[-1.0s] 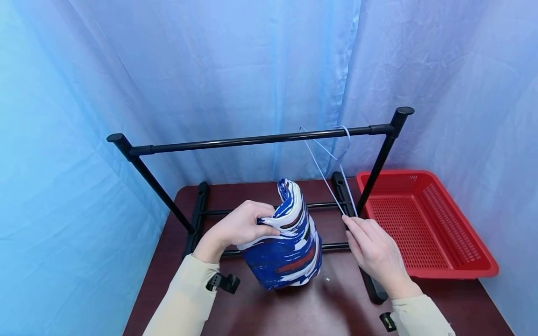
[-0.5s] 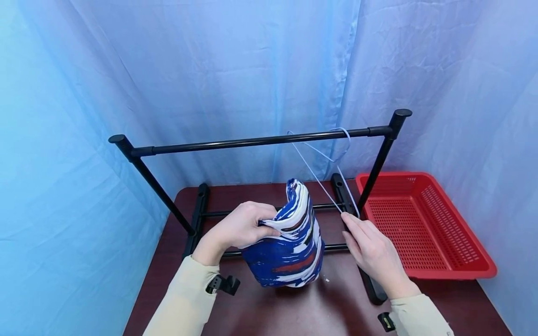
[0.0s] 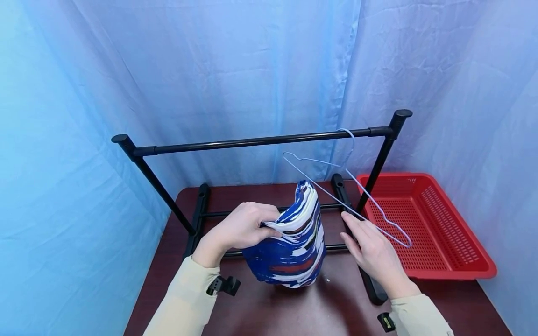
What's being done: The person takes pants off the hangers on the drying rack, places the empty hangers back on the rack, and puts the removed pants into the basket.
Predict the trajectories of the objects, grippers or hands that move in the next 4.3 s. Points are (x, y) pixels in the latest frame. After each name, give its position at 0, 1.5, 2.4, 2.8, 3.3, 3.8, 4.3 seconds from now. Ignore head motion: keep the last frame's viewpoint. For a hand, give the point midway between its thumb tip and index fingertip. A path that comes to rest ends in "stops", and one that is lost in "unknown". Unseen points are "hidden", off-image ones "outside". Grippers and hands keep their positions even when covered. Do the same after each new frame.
blue patterned pants: (293, 241) (320, 246) (386, 253) (430, 254) (456, 249) (449, 225) (436, 217)
light blue wire hanger: (343, 187) (337, 177) stops
left hand: (286, 231) (305, 235) (339, 239) (382, 256) (418, 261) (416, 239) (404, 231)
right hand: (343, 224) (353, 230) (426, 227) (458, 204) (466, 186) (454, 167) (441, 167)

